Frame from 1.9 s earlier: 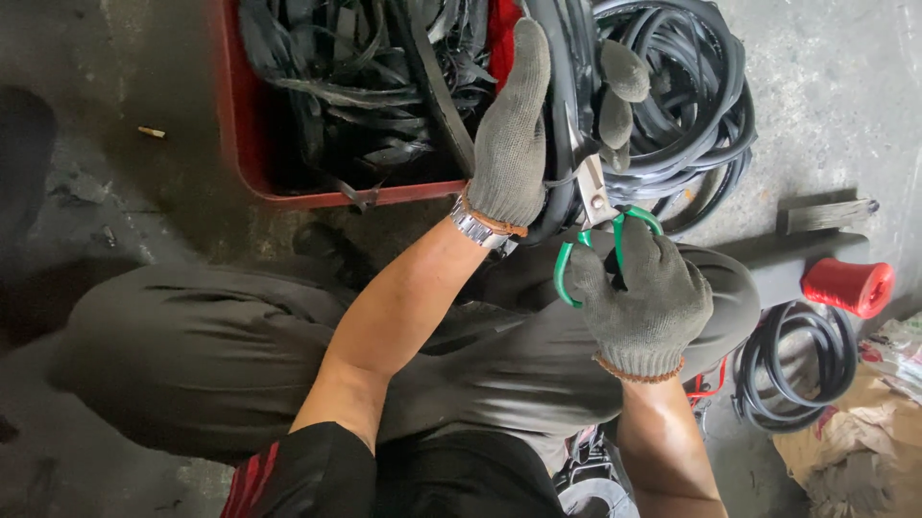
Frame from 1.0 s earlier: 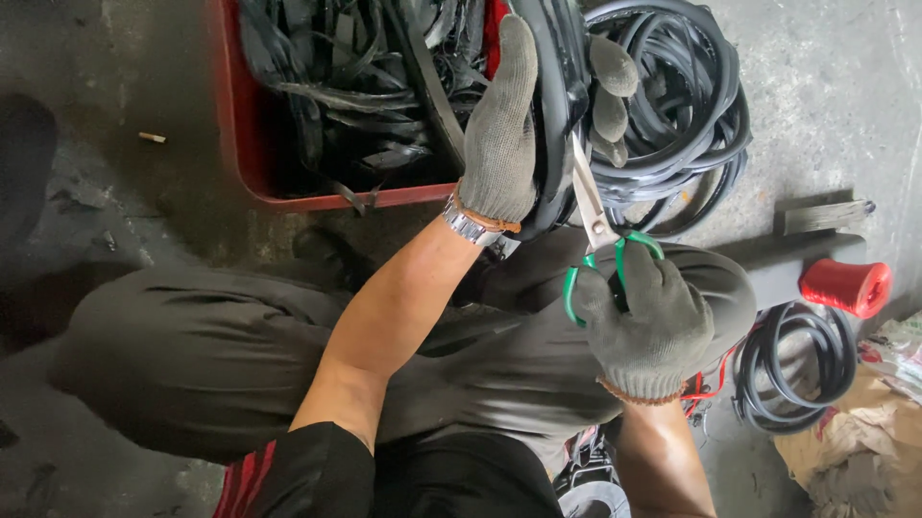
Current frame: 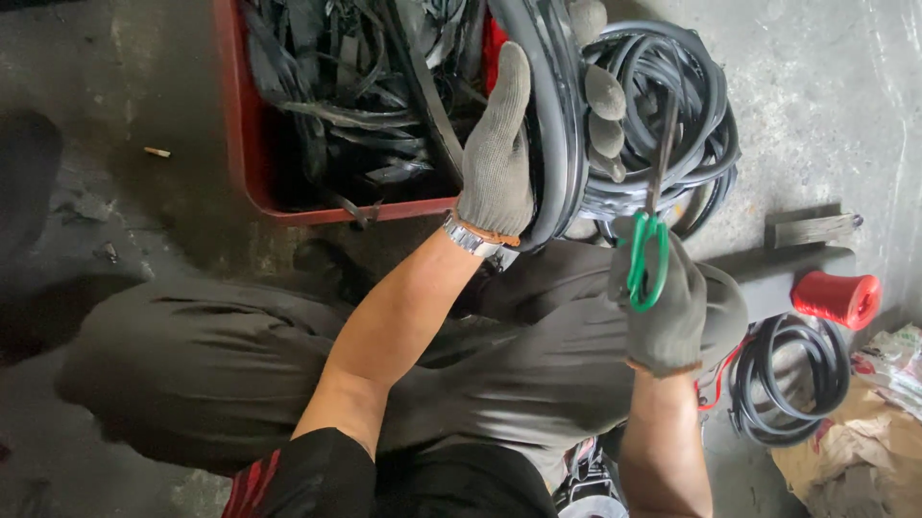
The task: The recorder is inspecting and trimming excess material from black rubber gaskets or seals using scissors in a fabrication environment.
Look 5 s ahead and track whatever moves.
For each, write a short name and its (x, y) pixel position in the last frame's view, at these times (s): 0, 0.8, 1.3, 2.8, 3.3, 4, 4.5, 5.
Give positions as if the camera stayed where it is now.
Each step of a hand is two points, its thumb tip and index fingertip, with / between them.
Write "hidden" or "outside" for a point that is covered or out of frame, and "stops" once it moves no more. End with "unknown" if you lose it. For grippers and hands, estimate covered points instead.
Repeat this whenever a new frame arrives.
green-handled scissors: (651, 201) (587, 249) (561, 253) (562, 245) (562, 241) (564, 232) (572, 206) (612, 187)
black rubber gasket: (558, 115) (551, 100) (510, 121) (523, 121) (521, 122) (522, 121) (531, 120) (513, 114)
left hand: (498, 82)/(543, 71) (522, 50)/(563, 49) (446, 60)/(531, 102) (471, 75)/(528, 73) (509, 118)/(502, 88) (491, 105)/(529, 113) (489, 89)/(540, 95) (461, 65)/(532, 51)
right hand: (615, 250)/(638, 226) (566, 289)/(597, 265) (553, 291)/(586, 263) (547, 281)/(584, 262) (547, 277)/(587, 264) (549, 272)/(590, 252) (564, 269)/(570, 250) (615, 227)/(623, 213)

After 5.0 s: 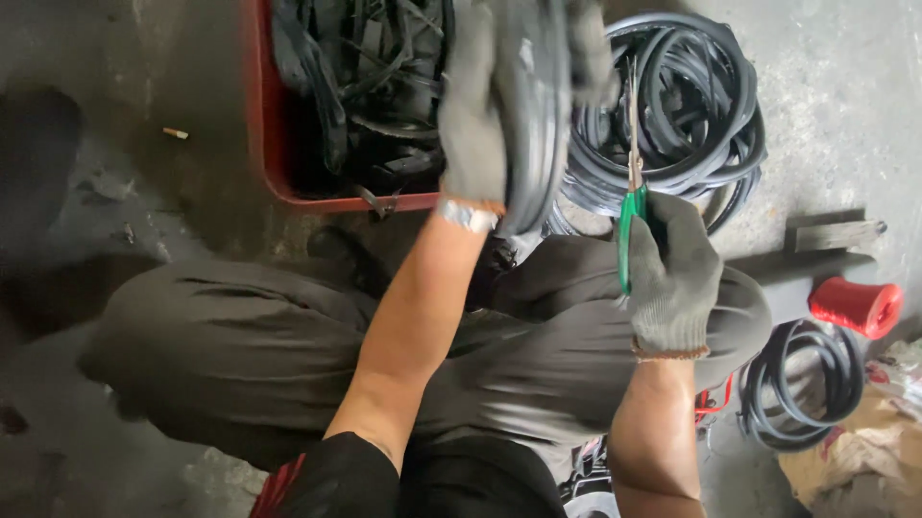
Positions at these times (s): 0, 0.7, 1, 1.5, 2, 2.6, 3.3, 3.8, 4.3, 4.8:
green-handled scissors: (634, 176) (629, 219) (584, 238) (584, 230) (591, 220) (594, 236) (595, 226) (596, 221) (601, 210) (653, 184)
black rubber gasket: (533, 94) (567, 90) (561, 94) (557, 90) (581, 99) (574, 98) (577, 100) (575, 100) (579, 100) (590, 108)
left hand: (478, 37)/(556, 24) (537, 47)/(563, 5) (514, 24)/(585, 63) (534, 67)/(533, 27) (529, 56)/(598, 78) (553, 85)/(545, 39) (547, 98)/(567, 96) (555, 117)/(561, 109) (560, 108)/(570, 98) (546, 60)/(609, 65)
right hand: (635, 218)/(644, 204) (622, 251)/(635, 236) (569, 280)/(606, 256) (564, 269)/(606, 252) (571, 259)/(613, 242) (579, 272)/(618, 253) (577, 261)/(609, 251) (575, 256)/(615, 243) (580, 247)/(617, 233) (632, 218)/(656, 204)

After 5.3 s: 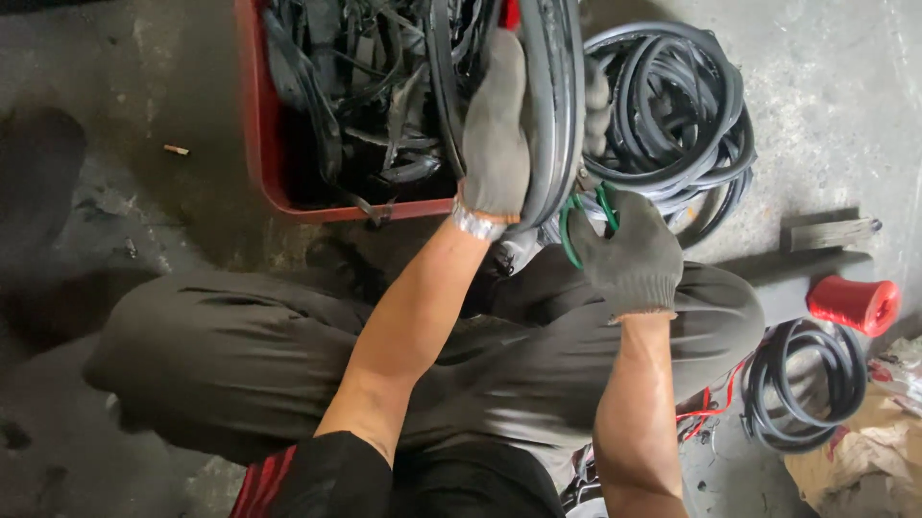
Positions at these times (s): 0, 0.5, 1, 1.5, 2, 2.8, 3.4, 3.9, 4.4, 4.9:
green-handled scissors: (588, 187) (560, 210) (577, 198) (556, 215) (553, 215) (555, 188) (562, 217) (586, 209) (554, 235) (547, 207)
black rubber gasket: (553, 108) (540, 77) (522, 85) (496, 116) (493, 120) (494, 122) (512, 123) (511, 115) (513, 113) (518, 108)
left hand: (494, 45)/(578, 87) (501, 20)/(530, 8) (497, 54)/(515, 13) (434, 6)/(501, 61) (427, 39)/(516, 103) (436, 48)/(481, 57) (454, 39)/(534, 84) (454, 45)/(537, 104) (452, 51)/(511, 58) (462, 40)/(515, 45)
right hand: (575, 211)/(609, 201) (556, 247)/(592, 225) (567, 234)/(600, 214) (562, 244)/(600, 215) (548, 247)/(571, 238) (593, 208)/(561, 221) (565, 251)/(581, 232) (568, 249)/(610, 223) (533, 269)/(584, 242) (523, 241)/(578, 208)

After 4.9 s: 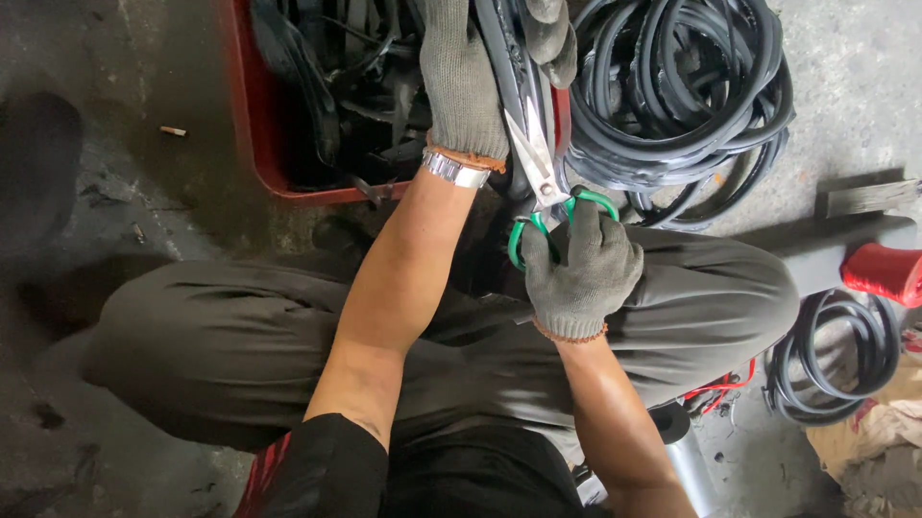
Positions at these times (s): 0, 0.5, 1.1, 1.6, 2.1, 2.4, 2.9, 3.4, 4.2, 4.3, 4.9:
green-handled scissors: (547, 190) (555, 184) (559, 192) (560, 196) (561, 174) (567, 170) (586, 172) (580, 191) (580, 156) (581, 154) (599, 146)
black rubber gasket: (516, 79) (520, 75) (525, 72) (524, 70) (537, 69) (538, 70) (544, 70) (548, 64) (562, 60) stops
left hand: (452, 1)/(513, 7) (475, 8)/outside (487, 30)/outside (482, 10)/(521, 6) (516, 49)/outside (511, 54)/outside (516, 42)/outside (520, 42)/outside (547, 51)/outside (543, 54)/outside (501, 2)/(581, 45)
right hand: (521, 226)/(581, 191) (533, 221)/(586, 189) (536, 229)/(592, 194) (536, 233)/(593, 200) (534, 215)/(602, 176) (546, 210)/(603, 177) (566, 211)/(599, 198) (563, 228)/(608, 201) (553, 199)/(611, 180) (559, 199)/(616, 173) (576, 194)/(628, 194)

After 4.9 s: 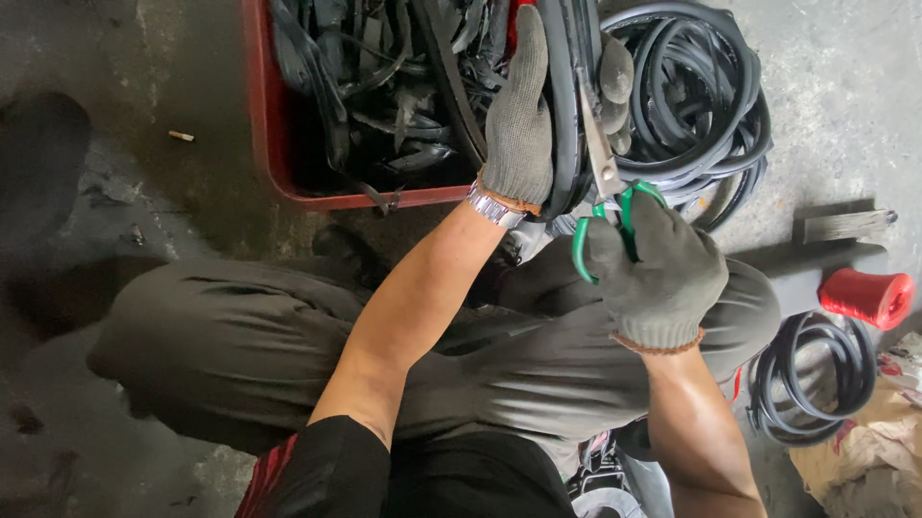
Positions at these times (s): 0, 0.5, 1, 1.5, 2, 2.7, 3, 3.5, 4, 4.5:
green-handled scissors: (606, 174) (670, 99) (624, 158) (596, 169) (626, 213) (552, 208) (543, 195) (544, 185) (548, 186) (552, 194)
black rubber gasket: (572, 98) (583, 98) (544, 79) (560, 64) (560, 96) (516, 91) (520, 95) (522, 97) stops
left hand: (522, 42)/(594, 83) (567, 82)/(559, 24) outside (518, 27)/outside (524, 59)/(523, 2) (455, 21)/(484, 22) (475, 35)/(506, 34) (487, 49)/(497, 28) (481, 45)/(504, 36) (494, 53)/(506, 28)
right hand: (585, 218)/(633, 220) (675, 135)/(679, 144) (608, 209)/(653, 173) (583, 221)/(627, 182) (606, 260)/(647, 232) (536, 239)/(583, 211) (521, 225)/(574, 199) (519, 219)/(579, 194) (527, 218)/(578, 196) (533, 226)/(567, 209)

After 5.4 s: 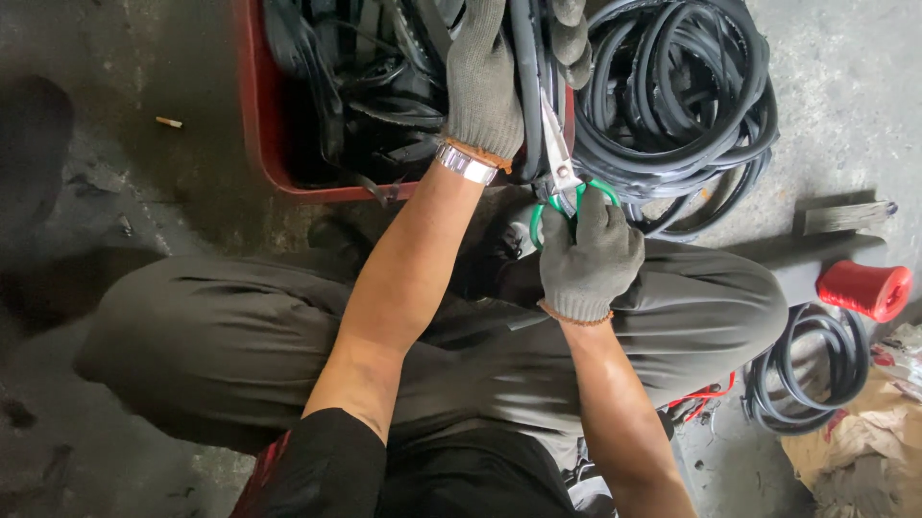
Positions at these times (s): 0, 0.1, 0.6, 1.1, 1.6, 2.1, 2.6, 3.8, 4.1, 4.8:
green-handled scissors: (563, 173) (575, 174) (607, 176) (586, 172) (576, 168) (580, 163) (642, 168) (574, 196) (570, 187) (579, 176)
black rubber gasket: (536, 79) (537, 77) (547, 75) (569, 72) (563, 70) (559, 68) (573, 75) (553, 78) (551, 72) (555, 68)
left hand: (499, 5)/outside (497, 3)/outside (504, 14)/outside (537, 41)/outside (528, 36)/(539, 9) (535, 46)/(534, 1) (525, 28)/outside (507, 29)/outside (511, 36)/outside (512, 19)/outside
right hand: (550, 208)/(590, 188) (552, 212)/(587, 192) (594, 212)/(602, 199) (556, 213)/(620, 186) (544, 203)/(612, 179) (558, 199)/(607, 184) (638, 213)/(628, 192) (548, 227)/(608, 196) (536, 225)/(605, 190) (564, 212)/(613, 188)

